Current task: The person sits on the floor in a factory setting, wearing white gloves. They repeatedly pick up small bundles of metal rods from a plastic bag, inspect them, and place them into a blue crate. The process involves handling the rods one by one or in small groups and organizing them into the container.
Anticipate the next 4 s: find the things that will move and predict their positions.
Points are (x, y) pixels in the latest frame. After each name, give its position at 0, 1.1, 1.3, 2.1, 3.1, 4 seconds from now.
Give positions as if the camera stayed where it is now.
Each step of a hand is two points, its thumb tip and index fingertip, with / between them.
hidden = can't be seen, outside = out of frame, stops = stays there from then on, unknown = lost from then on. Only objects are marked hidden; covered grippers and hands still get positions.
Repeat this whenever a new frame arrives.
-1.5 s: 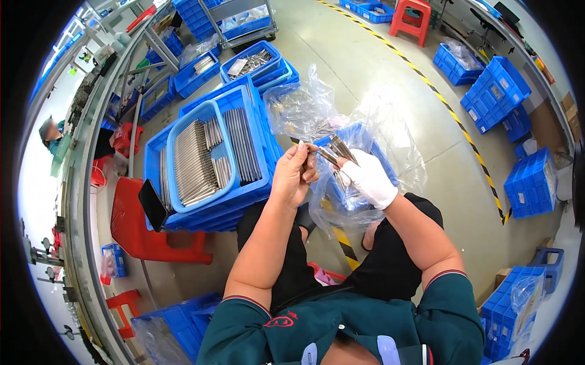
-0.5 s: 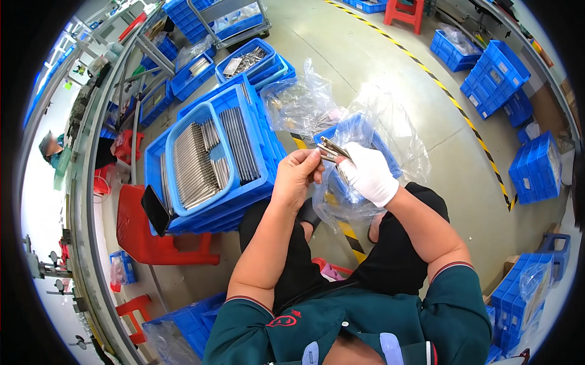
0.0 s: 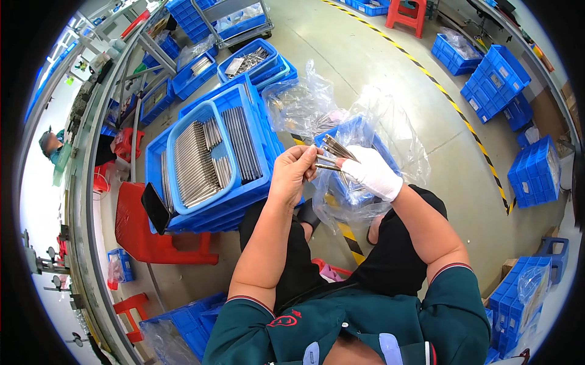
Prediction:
first bundle of short metal rods: (335, 155) (333, 162) (333, 161) (331, 171) (330, 180) (324, 176)
left hand: (312, 147)/(319, 153) (320, 155)/(322, 158) (321, 156)/(321, 159) (314, 150)/(317, 153) (316, 156)/(317, 158) (307, 142)/(320, 151)
right hand: (339, 161)/(342, 165) (334, 165)/(340, 170) (335, 165)/(341, 167) (333, 171)/(339, 180) (330, 180)/(340, 191) (325, 186)/(324, 174)

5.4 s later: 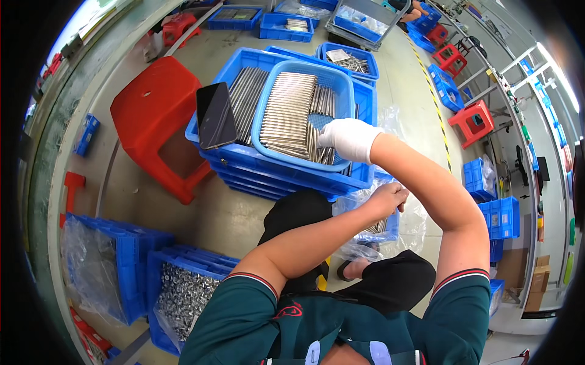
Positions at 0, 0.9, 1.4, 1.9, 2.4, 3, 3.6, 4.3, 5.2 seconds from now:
right hand: (338, 143)/(325, 145) (335, 142)/(318, 142) (330, 143)/(319, 140) (409, 139)/(406, 133) (378, 219)/(376, 219) (376, 226)/(374, 228) (374, 226)/(373, 227) (378, 222)/(377, 223) (351, 220)/(351, 220)

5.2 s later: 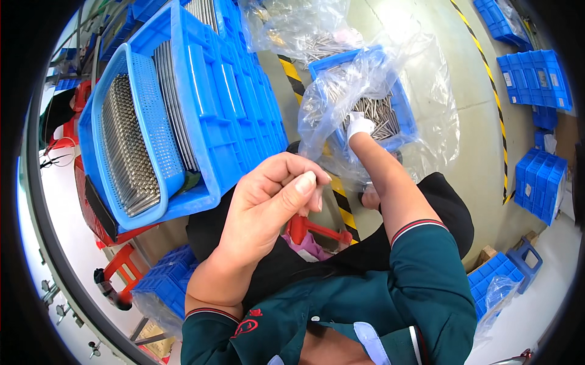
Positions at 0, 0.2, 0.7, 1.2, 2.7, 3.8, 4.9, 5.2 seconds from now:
second bundle of short metal rods: hidden (363, 117) (373, 116) (398, 102) (360, 159) (349, 167) (347, 174) (346, 176)
left hand: (309, 177)/(323, 177) (310, 177)/(322, 179) (304, 167)/(320, 171) (307, 132)/(321, 137) (318, 142)/(325, 145) (312, 151)/(314, 155) (332, 163)/(324, 160) (326, 161)/(318, 159)
right hand: (353, 126)/(354, 124) (364, 121)/(366, 123) (376, 120)/(377, 121) (403, 118)/(397, 128) (365, 172)/(379, 164) (355, 189)/(363, 184) (352, 187)/(352, 178) (349, 189)/(351, 182)

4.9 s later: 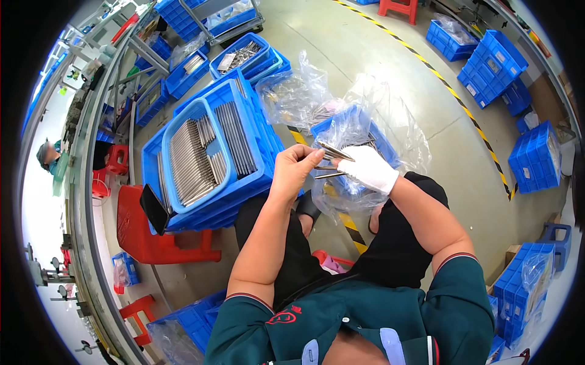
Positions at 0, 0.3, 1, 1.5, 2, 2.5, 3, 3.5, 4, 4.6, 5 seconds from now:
second bundle of short metal rods: (333, 161) (333, 162) (333, 168) (332, 167) (333, 168) (333, 167) (333, 167) (336, 169) (330, 174) stops
left hand: (322, 152)/(319, 157) (319, 152)/(316, 157) (318, 152)/(317, 157) (315, 150)/(316, 158) (313, 152)/(318, 156) (313, 151)/(317, 152) (317, 152)/(319, 152) (303, 145)/(304, 144) (315, 150)/(315, 153) (317, 157)/(313, 158) (312, 152)/(313, 154)
right hand: (336, 164)/(339, 167) (334, 165)/(339, 169) (335, 169)/(344, 179) (334, 170)/(341, 177) (335, 170)/(344, 177) (336, 166)/(343, 177) (336, 167)/(343, 177) (336, 168)/(342, 179) (334, 170)/(342, 183) stops

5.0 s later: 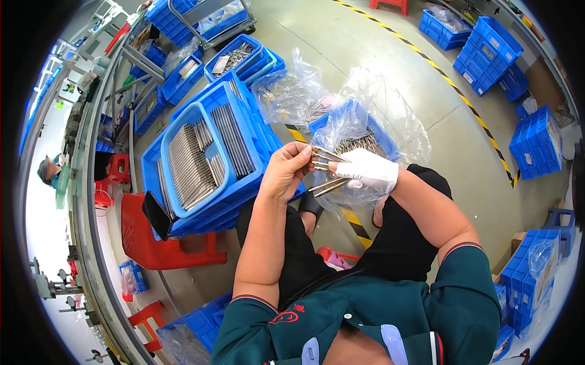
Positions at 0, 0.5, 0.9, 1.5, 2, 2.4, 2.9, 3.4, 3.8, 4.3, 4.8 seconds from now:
second bundle of short metal rods: (329, 171) (328, 174) (329, 173) (331, 178) (347, 205) (343, 205) (379, 182) (401, 160) (411, 162) (405, 167) (361, 151)
single short metal rod: hidden hidden hidden hidden hidden (336, 193) (344, 151) (278, 80) hidden hidden hidden
left hand: (309, 149)/(311, 151) (311, 153)/(313, 152) (314, 152)/(316, 153) (320, 162)/(322, 166) (290, 180)/(286, 193) (328, 190)/(330, 198) (320, 138)/(314, 150) (272, 84)/(271, 91) (297, 105)/(292, 108) (299, 114)/(299, 116) (316, 86)/(319, 83)
right hand: (331, 169)/(340, 181) (332, 171)/(339, 184) (332, 171)/(342, 183) (335, 176)/(348, 188) (347, 201)/(357, 209) (345, 202)/(354, 207) (382, 174)/(384, 186) (409, 157)/(406, 167) (415, 158)/(414, 172) (409, 164)/(408, 173) (368, 147)/(368, 162)

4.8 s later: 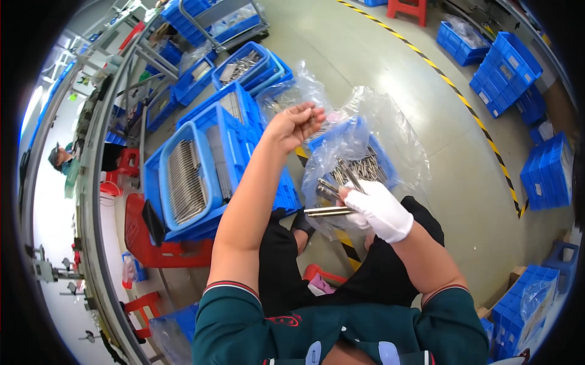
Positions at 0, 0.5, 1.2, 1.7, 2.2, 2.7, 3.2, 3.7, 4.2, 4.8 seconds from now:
second bundle of short metal rods: (335, 194) (308, 217) (299, 224) (302, 219) (311, 206) (307, 221) (325, 179) (322, 187) (307, 210) (304, 180)
left hand: (307, 111)/(312, 107) (286, 181)/(296, 167) (282, 193)/(290, 179) (286, 188)/(298, 185) (266, 174)/(277, 178) (317, 192)/(323, 201) (311, 167)/(329, 157) (315, 169)/(323, 175) (302, 168)/(301, 167) (267, 157)/(279, 166)
right hand: (343, 192)/(342, 206) (311, 216)/(318, 229) (300, 223)/(310, 235) (304, 217)/(316, 229) (315, 203)/(321, 216) (296, 231)/(306, 237) (311, 164)/(312, 167) (320, 160)/(315, 172) (303, 210)/(306, 225) (311, 189)/(312, 200)

